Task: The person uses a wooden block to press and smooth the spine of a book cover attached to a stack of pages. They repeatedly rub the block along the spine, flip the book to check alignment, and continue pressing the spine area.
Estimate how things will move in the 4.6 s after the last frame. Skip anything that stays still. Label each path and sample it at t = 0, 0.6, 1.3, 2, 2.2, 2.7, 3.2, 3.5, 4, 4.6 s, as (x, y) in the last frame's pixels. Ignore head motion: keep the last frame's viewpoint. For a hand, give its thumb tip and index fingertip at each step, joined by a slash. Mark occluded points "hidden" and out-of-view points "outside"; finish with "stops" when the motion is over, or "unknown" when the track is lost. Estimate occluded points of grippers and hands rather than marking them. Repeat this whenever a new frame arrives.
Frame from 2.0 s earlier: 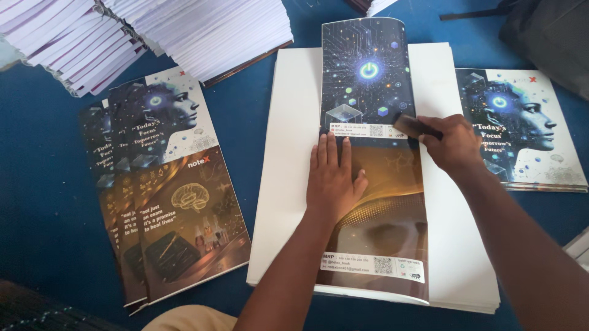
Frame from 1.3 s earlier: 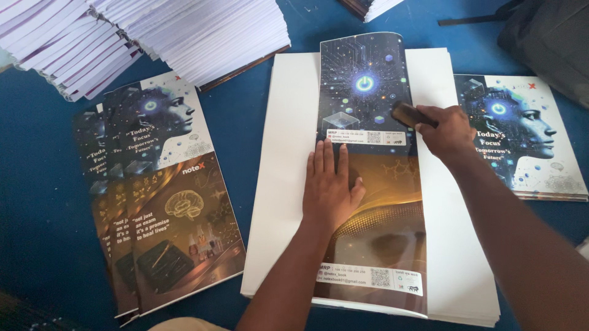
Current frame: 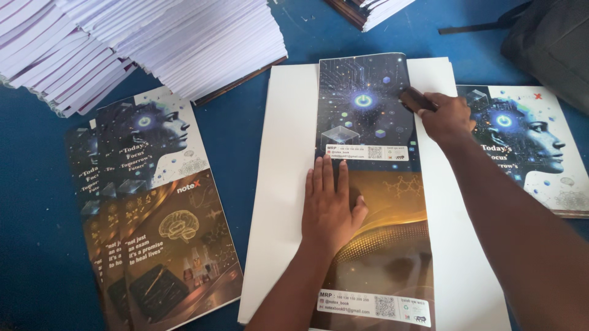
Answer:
dark wooden block: (416, 100) (412, 90) (410, 77) (409, 68) (410, 69) (404, 85) (403, 98) (404, 107) (403, 120) (406, 141)
right hand: (419, 113)/(426, 95) (416, 102)/(422, 85) (413, 88)/(421, 72) (411, 80)/(419, 63) (413, 80)/(420, 64) (409, 96)/(415, 78) (408, 109)/(413, 90) (411, 117)/(415, 97) (413, 132)/(413, 112) (416, 154)/(416, 132)

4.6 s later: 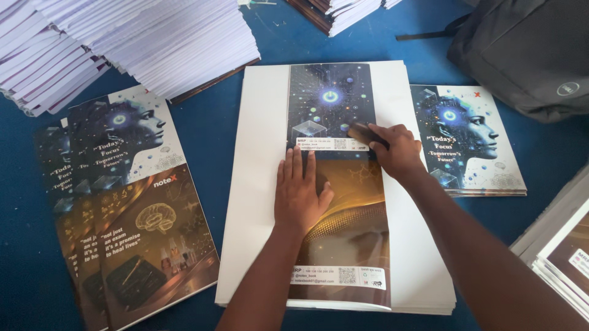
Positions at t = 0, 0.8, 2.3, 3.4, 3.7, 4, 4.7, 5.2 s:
dark wooden block: (364, 135) (363, 158) (360, 205) (363, 245) (364, 254) (366, 265) (376, 289) (378, 297)
right hand: (373, 146)/(372, 127) (372, 169)/(368, 150) (372, 216)/(361, 193) (379, 252)/(361, 234) (378, 258)/(361, 241) (380, 265)/(362, 251) (391, 288)/(370, 276) (394, 293)/(373, 285)

